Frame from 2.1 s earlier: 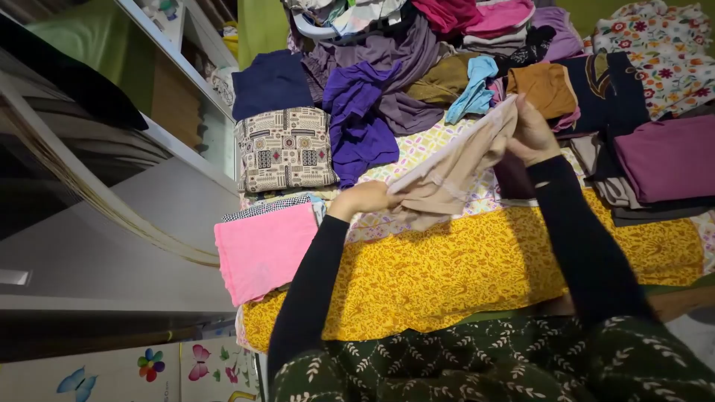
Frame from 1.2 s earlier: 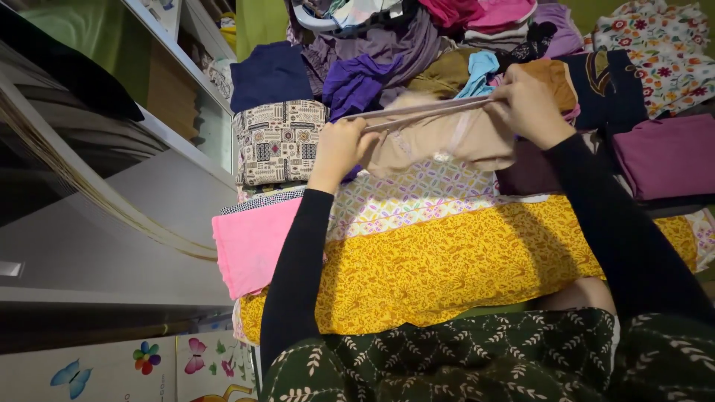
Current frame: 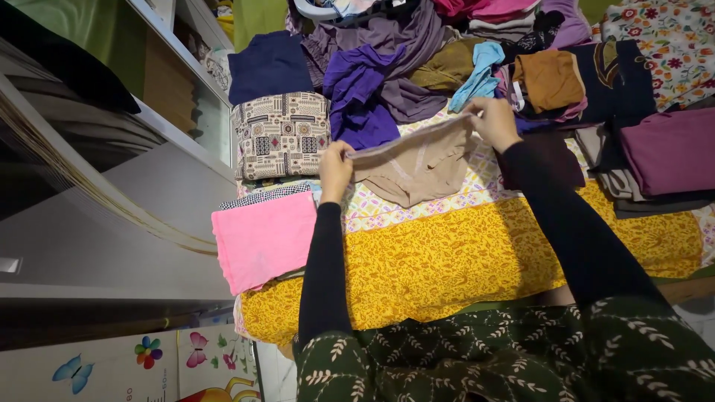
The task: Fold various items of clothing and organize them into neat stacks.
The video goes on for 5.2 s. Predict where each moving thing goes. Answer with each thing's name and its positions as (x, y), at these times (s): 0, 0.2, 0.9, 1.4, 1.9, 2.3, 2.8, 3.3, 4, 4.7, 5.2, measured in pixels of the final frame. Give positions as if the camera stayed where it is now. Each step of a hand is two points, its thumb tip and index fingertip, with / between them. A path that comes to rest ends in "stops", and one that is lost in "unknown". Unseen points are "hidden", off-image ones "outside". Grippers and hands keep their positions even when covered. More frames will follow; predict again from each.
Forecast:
beige underwear: (416, 162) (422, 174) (420, 189) (429, 176) (420, 184) (429, 183) (441, 179) (448, 147) (425, 183) (449, 157) (534, 135)
left hand: (350, 153)/(351, 151) (360, 187)/(360, 183) (417, 194)/(400, 168) (424, 191)/(398, 158) (420, 175)/(399, 167) (429, 163)/(432, 171) (435, 154)/(425, 156) (442, 161)/(409, 129) (435, 182)/(425, 158) (396, 180)/(382, 162) (397, 180)/(384, 159)
right hand: (470, 116)/(465, 111) (484, 143)/(480, 138) (430, 176)/(436, 153) (479, 130)/(485, 138) (415, 214)/(428, 178) (436, 201)/(439, 163) (473, 160)/(455, 153) (529, 171)/(467, 151) (438, 186)/(436, 180) (455, 164)/(456, 158) (546, 142)/(535, 130)

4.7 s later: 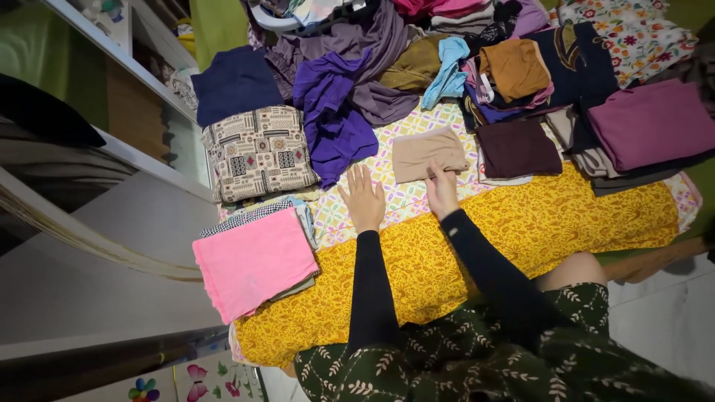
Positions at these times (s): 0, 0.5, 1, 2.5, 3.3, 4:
beige underwear: (428, 154) (507, 125) (520, 146) stops
light blue underwear: (446, 73) (446, 73) (446, 73) (405, 128) (398, 134) (421, 160)
left hand: (379, 182)/(363, 165) (380, 182)/(364, 163) (376, 179)/(361, 161) (375, 174)/(367, 163) (362, 142)/(361, 131) (360, 166)/(363, 151)
right hand: (435, 160)/(435, 154) (518, 129)/(507, 119) (541, 144)/(581, 132) (419, 110)/(421, 102) (461, 112)/(451, 108) (467, 110)/(462, 112)

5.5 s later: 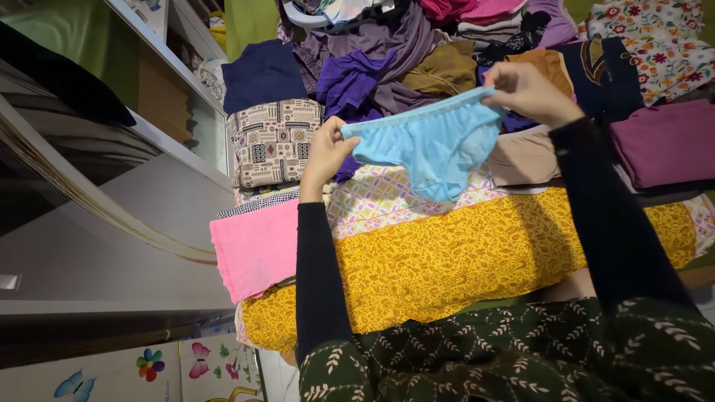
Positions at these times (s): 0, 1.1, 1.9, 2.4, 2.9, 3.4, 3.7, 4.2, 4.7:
light blue underwear: (433, 145) (432, 176) (429, 180) (416, 185) (417, 183) (420, 139) (428, 181) (428, 177) (431, 173)
left hand: (359, 141)/(350, 133) (404, 157)/(397, 168) (397, 162)/(395, 156) (380, 192)/(361, 172) (366, 190)/(353, 174) stops
right hand: (483, 104)/(487, 98) (426, 177)/(436, 151) (424, 180)/(434, 152) (429, 165)/(452, 139) (439, 163)/(438, 158) (433, 144)/(416, 141) (422, 218)/(417, 216) (412, 151)/(416, 122) (406, 186)/(416, 155)

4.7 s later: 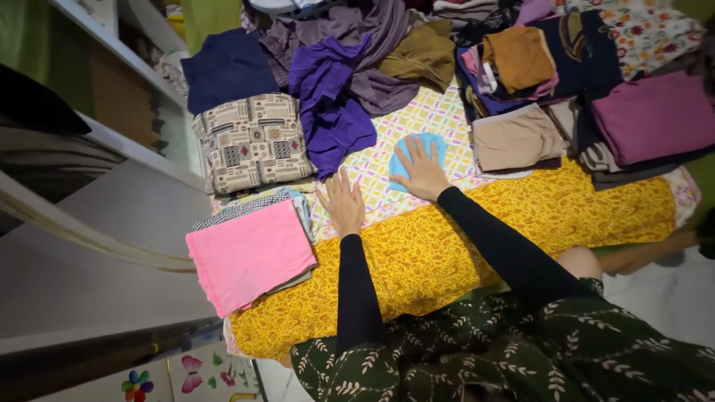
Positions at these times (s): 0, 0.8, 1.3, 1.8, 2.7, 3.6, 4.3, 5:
light blue underwear: (417, 160) (448, 164) (430, 163) (520, 131) (505, 135) (494, 93) stops
gray and teal shorts: hidden hidden hidden hidden hidden outside (370, 10) (393, 52)
left hand: (356, 181)/(341, 166) (357, 181)/(341, 165) (356, 182)/(340, 166) (355, 180)/(340, 164) (353, 176)/(338, 162) (364, 161)/(344, 141) stops
right hand: (393, 174)/(401, 142) (429, 142)/(417, 136) (408, 197)/(409, 160) (556, 125)/(525, 111) (464, 184)/(469, 148) outside (416, 108)/(418, 103) (304, 42)/outside

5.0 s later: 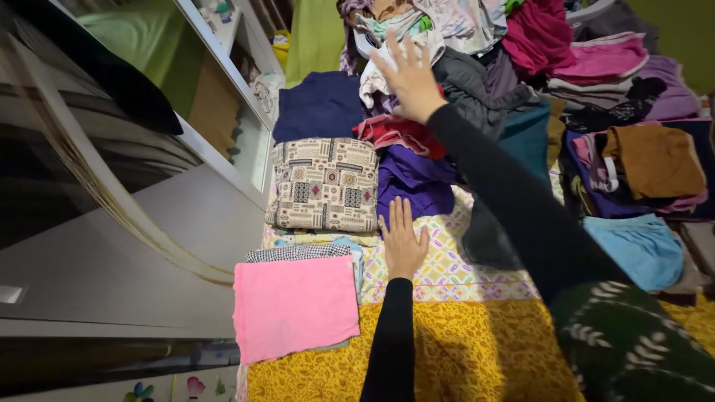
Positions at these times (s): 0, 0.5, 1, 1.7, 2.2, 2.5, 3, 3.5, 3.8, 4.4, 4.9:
gray and teal shorts: (497, 145) (497, 145) (497, 145) (497, 145) (491, 143) (479, 150) (481, 152) (496, 180) stops
red underwear: (397, 134) (397, 134) (423, 159) (498, 299) stops
white underwear: (385, 76) (419, 57) (492, 251) stops
lavender underwear: hidden (404, 94) (404, 94) (404, 94) (404, 94) (404, 94) (404, 94) (404, 94) (383, 91) (452, 261) (557, 270)
pale pink printed underwear: hidden hidden hidden hidden (458, 34) (458, 34) (458, 34) (448, 27) (416, 35) (419, 235) (498, 233)
deep purple garment: (416, 181) (416, 181) (416, 181) (427, 192) stops
left hand: (424, 226)/(404, 199) (424, 228)/(404, 202) (424, 226)/(404, 200) (430, 224)/(414, 204) (423, 214)/(413, 191) (418, 211)/(412, 188) (426, 214)/(423, 189) (428, 213)/(420, 189) (426, 212)/(418, 189) (422, 216)/(417, 193) (417, 240)/(415, 219)
right hand: (393, 102)/(372, 47) (454, 43)/(443, 41) (433, 185)/(441, 137) (479, 213)/(471, 202) (501, 178)/(509, 167) (487, 172)/(472, 149) (437, 178)/(436, 178) (443, 59)/(449, 41) (399, 88)/(401, 42) (472, 256)/(462, 234) (555, 231)/(558, 205)

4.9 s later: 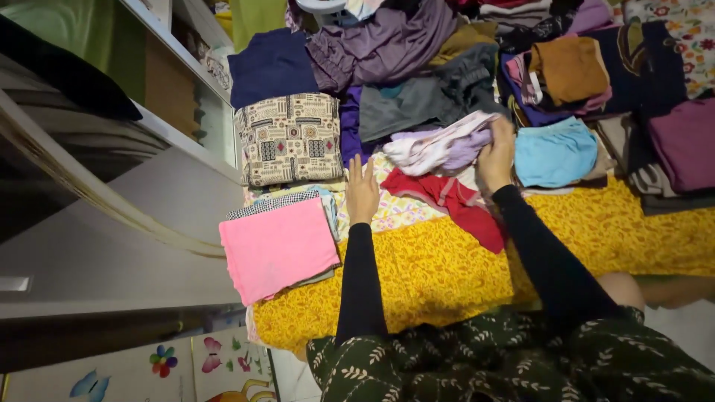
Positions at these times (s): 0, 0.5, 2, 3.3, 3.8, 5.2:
red underwear: (452, 201) (395, 177) hidden (434, 165) stops
lavender underwear: (467, 147) (464, 152) (463, 121) stops
pale pink printed underwear: (433, 145) (424, 144) (449, 163) (470, 157) (451, 170) (436, 208)
left hand: (374, 176)/(370, 158) (371, 187)/(359, 170) (440, 124)/(443, 125) (418, 211)/(415, 213) (392, 199)/(391, 186) (390, 239)/(392, 235)
right hand: (491, 142)/(490, 117) (435, 183)/(434, 172) (451, 142)/(450, 125) (535, 92)/(524, 122) (490, 128)/(498, 122) (495, 219)/(491, 218)

